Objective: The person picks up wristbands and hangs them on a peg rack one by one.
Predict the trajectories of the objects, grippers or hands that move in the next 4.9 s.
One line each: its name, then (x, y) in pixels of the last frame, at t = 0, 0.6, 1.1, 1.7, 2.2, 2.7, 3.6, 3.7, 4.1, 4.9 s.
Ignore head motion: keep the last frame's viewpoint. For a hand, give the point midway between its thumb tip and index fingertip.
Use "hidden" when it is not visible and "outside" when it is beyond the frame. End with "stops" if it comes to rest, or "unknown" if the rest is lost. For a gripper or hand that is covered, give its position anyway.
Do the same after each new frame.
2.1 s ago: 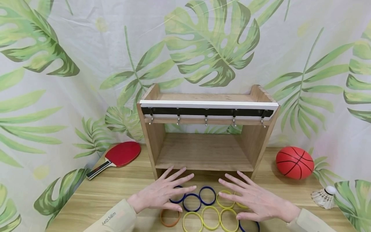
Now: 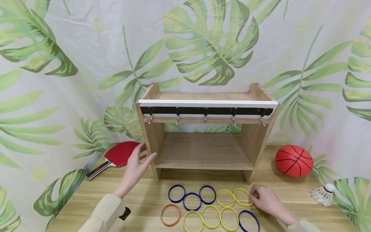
yellow wristband: (243, 197) (245, 194) (235, 183) (188, 154) (155, 134) (153, 131) stops
right hand: (243, 196) (244, 187) (232, 176) (185, 146) (151, 124) (148, 121) (154, 126) (161, 131) (204, 169) (239, 209)

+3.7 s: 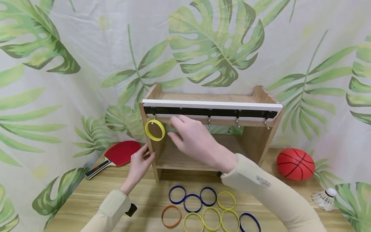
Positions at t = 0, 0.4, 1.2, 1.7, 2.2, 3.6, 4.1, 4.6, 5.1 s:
blue wristband: (250, 224) (250, 224) (250, 225) (251, 225) (245, 210) (184, 132) stops
right hand: (164, 131) (206, 171) (240, 212) (242, 213) (236, 198) (177, 123) (180, 125) (207, 165) (229, 204)

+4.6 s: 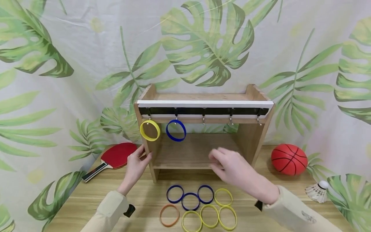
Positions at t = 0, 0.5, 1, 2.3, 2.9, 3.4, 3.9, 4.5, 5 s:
yellow wristband: (228, 218) (228, 218) (228, 218) (222, 181) (206, 135) (205, 131) stops
right hand: (202, 163) (226, 201) (226, 211) (218, 173) (205, 127) (201, 124) (209, 134) (217, 186) (223, 192)

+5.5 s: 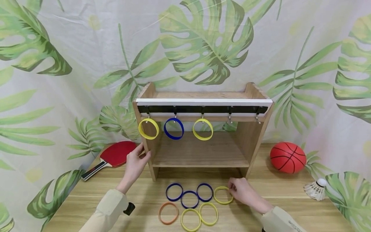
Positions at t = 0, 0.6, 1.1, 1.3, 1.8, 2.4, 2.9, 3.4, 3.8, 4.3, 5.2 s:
yellow wristband: (223, 195) (231, 177) (234, 136) (232, 130) (230, 129) stops
yellow wristband: (209, 214) (209, 214) (209, 214) (209, 214) (209, 214) (209, 214) (209, 213) (210, 213) (218, 205) (245, 158) (257, 129)
right hand: (223, 188) (227, 169) (233, 130) (231, 123) (230, 124) (213, 182) (207, 205) (208, 204) (215, 192) (242, 151) (257, 125)

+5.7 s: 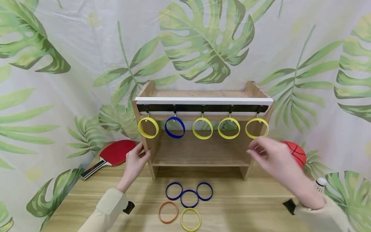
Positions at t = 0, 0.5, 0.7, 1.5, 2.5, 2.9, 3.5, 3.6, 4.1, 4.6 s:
blue wristband: (204, 191) (204, 191) (204, 191) (206, 192) (169, 155) (150, 131) (150, 128) stops
right hand: (241, 151) (207, 187) (205, 188) (205, 185) (164, 143) (145, 121) (143, 119) (143, 118) (144, 123) (172, 170)

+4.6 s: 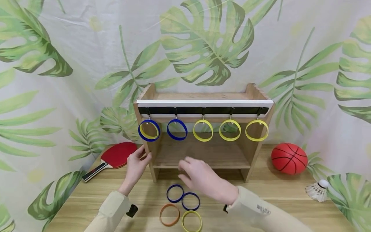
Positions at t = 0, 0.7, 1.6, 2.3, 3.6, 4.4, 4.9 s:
blue wristband: (190, 201) (191, 201) (194, 186) (176, 133) stops
yellow wristband: (192, 222) (192, 222) (192, 222) (192, 222) (192, 222) (192, 221) (196, 194)
right hand: (173, 172) (191, 196) (189, 176) (172, 123) (188, 197) (190, 208) (192, 183)

